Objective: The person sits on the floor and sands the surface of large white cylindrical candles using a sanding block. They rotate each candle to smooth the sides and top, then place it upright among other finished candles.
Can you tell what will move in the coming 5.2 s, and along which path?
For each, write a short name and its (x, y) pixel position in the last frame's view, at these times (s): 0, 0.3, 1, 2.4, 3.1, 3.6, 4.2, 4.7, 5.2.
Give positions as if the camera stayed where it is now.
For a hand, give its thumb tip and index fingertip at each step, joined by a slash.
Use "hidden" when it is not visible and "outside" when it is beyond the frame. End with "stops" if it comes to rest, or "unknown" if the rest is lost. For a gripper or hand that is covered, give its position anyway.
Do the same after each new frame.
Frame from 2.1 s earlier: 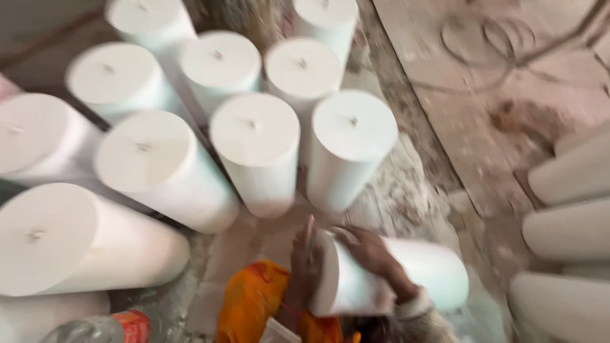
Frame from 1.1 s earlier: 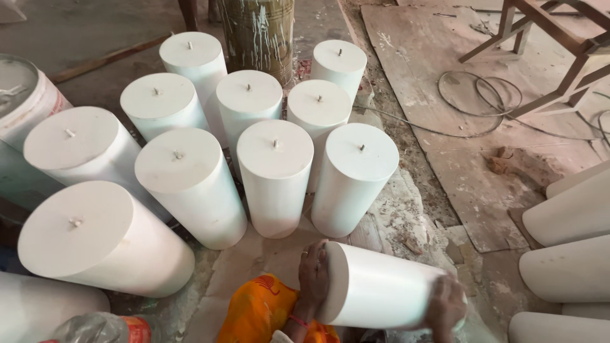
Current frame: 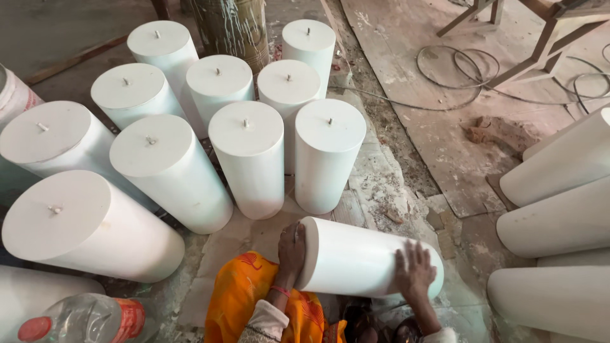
large white cylindrical candle: (367, 261) (368, 261) (366, 255) (364, 254) (359, 249) (363, 249) (358, 249) (362, 259) (383, 245)
folded sandpaper piece: hidden hidden hidden hidden (390, 246) hidden hidden (420, 250) hidden
left hand: (301, 222)/(302, 218) (298, 220)/(299, 217) (294, 216)/(296, 216) (294, 214)/(297, 213) (295, 212)/(296, 210) (298, 212)/(298, 207) (306, 211)/(297, 191) (303, 212)/(300, 211) (350, 209)/(354, 194)
right hand: (395, 246)/(410, 232) (370, 276)/(394, 248) (353, 306)/(365, 284) (436, 259)/(432, 239) (388, 258)/(391, 236) (346, 223)/(338, 212) (343, 211)/(338, 211) (416, 237)/(409, 246) (441, 256)/(439, 237)

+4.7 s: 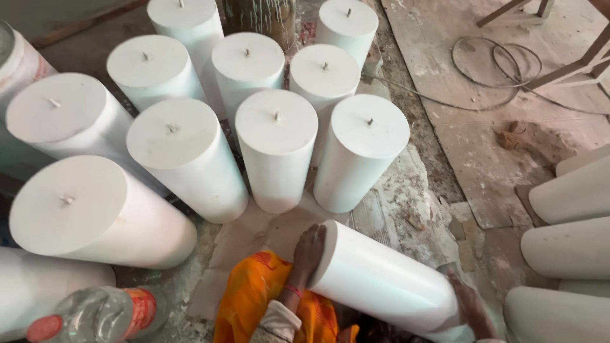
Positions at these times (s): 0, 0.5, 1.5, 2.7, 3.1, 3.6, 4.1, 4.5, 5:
large white cylindrical candle: (386, 283) (422, 282) outside (398, 290) (497, 284) (499, 296) (509, 320) outside outside
folded sandpaper piece: (448, 276) hidden hidden hidden outside (572, 305) (511, 328) outside outside
left hand: (326, 224)/(320, 220) (388, 237)/(393, 219) outside/(493, 316) (328, 244)/(325, 238) (397, 263)/(394, 255) (418, 274)/(417, 266) (514, 269)/(502, 235) (539, 310)/(535, 301) (563, 303)/(557, 293)
right hand: (446, 263)/(434, 269) (474, 288)/(473, 267) (440, 298)/(418, 272) (435, 331)/(447, 303) outside (575, 319)/(581, 291) outside/(532, 316) outside outside

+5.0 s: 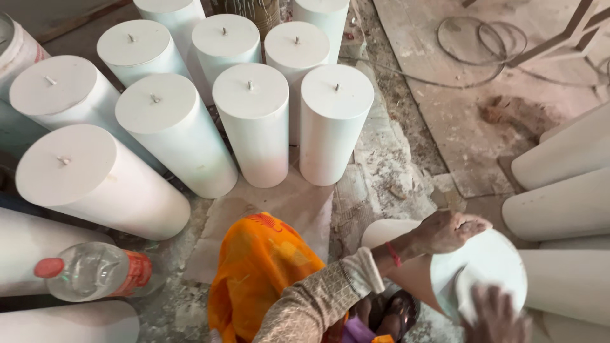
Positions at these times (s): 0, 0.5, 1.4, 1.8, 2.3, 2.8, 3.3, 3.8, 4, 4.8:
large white cylindrical candle: (448, 267) (448, 267) (453, 276) (449, 274) (458, 274) (463, 274) (466, 271) (464, 231) (447, 214) (463, 260)
folded sandpaper piece: (481, 289) (493, 288) (500, 305) (502, 258) (508, 252) (500, 256) (487, 233) (533, 253) (521, 254) (520, 250)
left hand: (488, 223)/(489, 219) (485, 228)/(489, 225) (477, 241)/(481, 237) (473, 234)/(478, 232) (484, 230)/(488, 229) (476, 229)/(486, 229) (471, 222)/(475, 225) (450, 227)/(427, 188) (440, 186)/(442, 165) (484, 231)/(491, 218)
right hand: (466, 298)/(483, 273) (482, 277)/(487, 253) (483, 313)/(501, 287) (489, 286)/(508, 262) (498, 284)/(517, 260) (487, 289)/(508, 267) (502, 266)/(503, 260) (517, 262)/(510, 260) (523, 268)/(517, 245) (504, 275)/(521, 257)

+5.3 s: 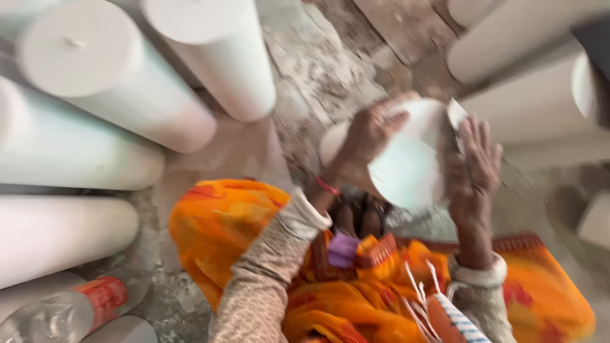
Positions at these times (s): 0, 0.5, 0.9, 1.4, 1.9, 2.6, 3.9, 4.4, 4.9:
large white cylindrical candle: (400, 157) (392, 173) (392, 169) (388, 171) (393, 170) (403, 171) (409, 171) (399, 173) (404, 173)
folded sandpaper piece: (458, 126) (438, 157) (427, 145) (410, 141) (415, 149) (461, 118) (421, 220) (419, 227) (412, 230)
left hand: (412, 117)/(415, 95) (389, 130)/(396, 110) (385, 128)/(394, 109) (379, 120)/(389, 107) (375, 116)/(374, 89) (361, 121)/(362, 94) (408, 129)/(415, 117) (392, 123)/(400, 118) (398, 124)/(406, 118)
right hand: (460, 165)/(463, 135) (427, 182)/(445, 160) (417, 176)/(432, 153) (408, 176)/(412, 148) (412, 176)/(413, 148) (452, 133)/(466, 115) (426, 232)/(423, 204) (430, 232)/(418, 205) (415, 237)/(412, 213)

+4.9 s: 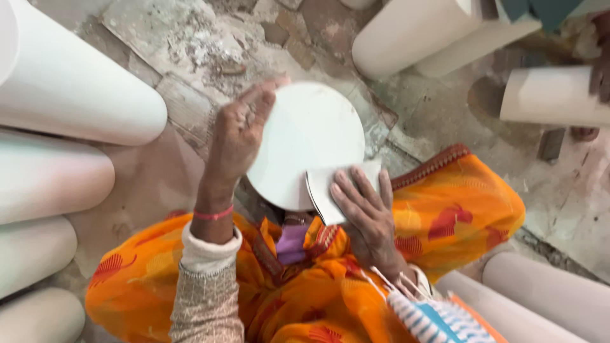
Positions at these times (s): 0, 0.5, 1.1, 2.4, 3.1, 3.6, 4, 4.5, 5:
large white cylindrical candle: (305, 143) (306, 148) (307, 143) (253, 152) (257, 131) (257, 131) (272, 140) (306, 143) (314, 136)
folded sandpaper piece: (338, 192) (334, 189) (336, 190) (259, 91) (279, 169) (281, 157) (293, 89) (329, 91) (340, 52)
left hand: (274, 95)/(284, 82) (277, 97)/(286, 85) (278, 92)/(288, 82) (222, 85)/(230, 97) (240, 87)/(234, 73) (242, 90)/(236, 74) (256, 84)/(254, 69) (284, 89)/(288, 74) (282, 78)/(291, 69)
right hand: (344, 198)/(332, 176) (345, 198)/(332, 172) (344, 194)/(329, 175) (261, 143)/(257, 107) (271, 191)/(267, 163) (279, 181)/(271, 155) (290, 134)/(289, 104) (325, 131)/(332, 101) (348, 78)/(340, 68)

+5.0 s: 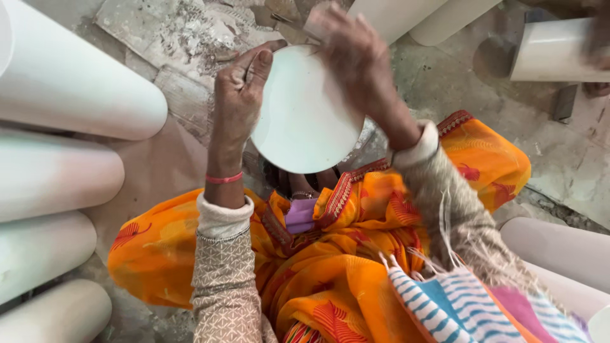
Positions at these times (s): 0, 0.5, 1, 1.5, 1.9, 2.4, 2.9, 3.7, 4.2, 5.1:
large white cylindrical candle: (305, 112) (314, 145) (314, 145) (280, 92) (276, 88) (261, 106) (271, 110) (275, 109) (271, 103) (286, 84)
folded sandpaper piece: (324, 24) (305, 56) (275, 117) (273, 45) (290, 118) (285, 165) (280, 156) (269, 118) (268, 139) (261, 70)
left hand: (265, 54)/(276, 46) (298, 122)/(242, 39) (276, 156)/(276, 119) (308, 90)/(284, 38) (318, 144)/(293, 99) (311, 184)/(291, 145) (300, 178)/(280, 140) (293, 150)/(265, 109) (296, 169)/(266, 128) (250, 103)/(254, 70)
right hand: (335, 50)/(325, 41) (342, 45)/(324, 33) (339, 35)/(332, 10) (321, 61)/(308, 28) (301, 66)/(288, 33) (302, 66)/(284, 38) (320, 66)/(300, 39) (321, 63)/(297, 42) (326, 37)/(311, 14) (353, 33)/(333, 18)

